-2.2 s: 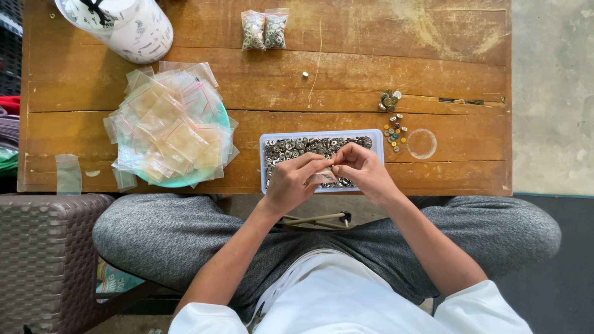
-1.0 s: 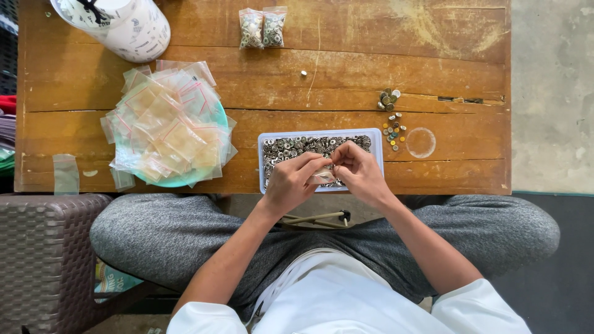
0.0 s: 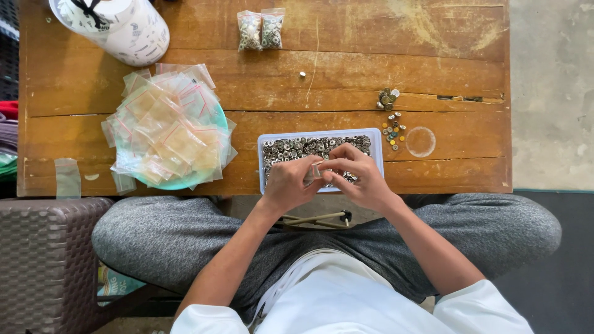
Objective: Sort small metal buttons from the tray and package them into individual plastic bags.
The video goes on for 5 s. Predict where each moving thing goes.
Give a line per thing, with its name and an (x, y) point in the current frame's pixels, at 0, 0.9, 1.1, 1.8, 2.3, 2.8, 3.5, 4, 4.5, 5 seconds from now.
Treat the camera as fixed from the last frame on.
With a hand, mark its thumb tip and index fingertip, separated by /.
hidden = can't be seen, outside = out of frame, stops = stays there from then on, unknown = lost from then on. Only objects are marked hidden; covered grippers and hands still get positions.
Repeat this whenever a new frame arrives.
small clear plastic zip bag: (314, 173) (313, 154) (311, 154) (312, 160) (319, 171) (313, 156) (311, 155) (310, 165) (320, 173) (319, 173)
left hand: (332, 176)/(324, 167) (322, 165)/(314, 148) (321, 165)/(312, 147) (326, 168)/(315, 156) (335, 179)/(331, 161) (325, 172)/(317, 154) (325, 167)/(317, 149) (328, 174)/(321, 155) (336, 182)/(329, 160) (334, 181)/(329, 164)
right hand: (325, 172)/(319, 167) (331, 174)/(326, 161) (332, 172)/(332, 172) (335, 159)/(327, 153) (333, 162)/(327, 162) (336, 164)/(333, 152) (337, 163)/(333, 162) (346, 159)/(336, 157) (339, 167)/(333, 163) (347, 158)/(337, 158)

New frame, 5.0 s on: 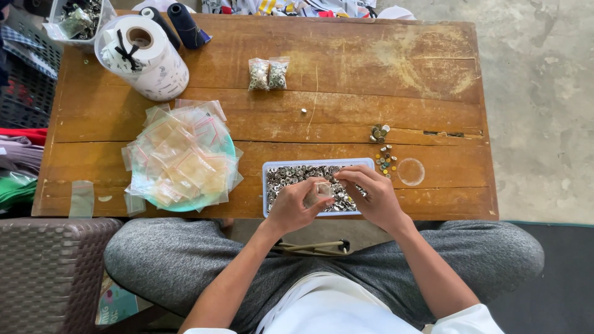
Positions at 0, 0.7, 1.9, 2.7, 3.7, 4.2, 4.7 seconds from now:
small clear plastic zip bag: (318, 193) (315, 181) (313, 185) (314, 186) (310, 190) (316, 194) (319, 196)
left hand: (332, 200)/(328, 185) (324, 195)/(318, 178) (329, 198)/(320, 182) (326, 199)/(318, 179) (324, 194)/(319, 182) (329, 200)/(323, 189) (327, 200)/(327, 189)
right hand: (344, 178)/(335, 177) (336, 191)/(334, 192) (338, 178)/(329, 173) (332, 195)/(331, 194) (334, 193)/(332, 193) (333, 190)/(327, 187) (334, 187)/(330, 185)

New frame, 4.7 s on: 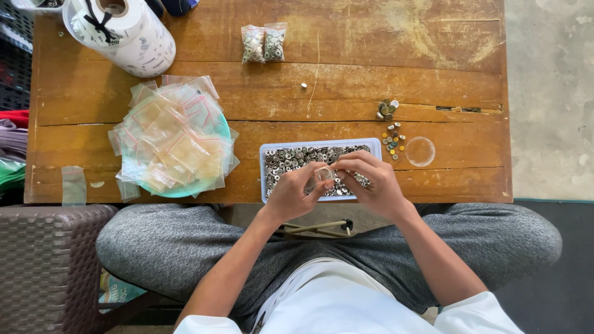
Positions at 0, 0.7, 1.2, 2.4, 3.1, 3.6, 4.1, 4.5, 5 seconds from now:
small clear plastic zip bag: (321, 178) (312, 164) (310, 164) (304, 171) (308, 173) (310, 174) (309, 174) (310, 174) (316, 180)
left hand: (330, 183)/(330, 170) (325, 180)/(314, 162) (328, 177)/(320, 151) (322, 177)/(315, 165) (323, 181)/(320, 160) (325, 182)/(320, 161) (325, 182)/(320, 162) (328, 182)/(324, 165) (331, 188)/(328, 168)
right hand: (338, 170)/(333, 168) (334, 182)/(330, 170) (337, 178)/(334, 175) (333, 175)/(332, 170) (335, 177)/(343, 175) (335, 181)/(336, 176) (334, 175)/(333, 175) (333, 167)/(330, 167) (329, 173)/(326, 174)

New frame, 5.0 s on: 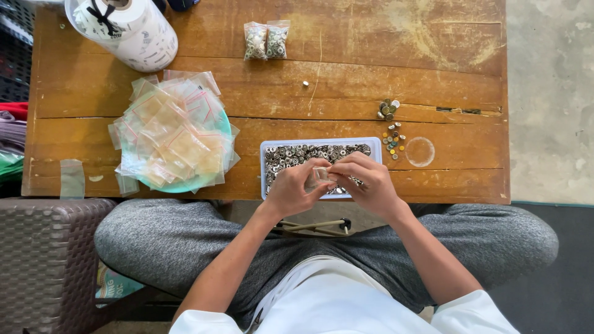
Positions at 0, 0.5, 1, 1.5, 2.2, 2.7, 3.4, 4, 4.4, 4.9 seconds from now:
small clear plastic zip bag: (317, 178) (315, 172) (316, 165) (305, 159) (314, 165) (312, 164) (312, 164) (315, 171) stops
left hand: (333, 186)/(330, 167) (332, 185)/(328, 161) (328, 183)/(319, 160) (315, 169)/(308, 155) (327, 172)/(317, 164) (325, 171)/(320, 162) (326, 174)/(321, 156) (328, 179)/(322, 161) stops
right hand: (331, 172)/(328, 173) (338, 165)/(334, 162) (329, 187)/(330, 164) (333, 180)/(330, 170) (338, 171)/(331, 170) (340, 171)/(334, 170) (340, 173)/(335, 171) (339, 168)/(329, 165) (337, 174)/(329, 168) (336, 173)/(330, 168)

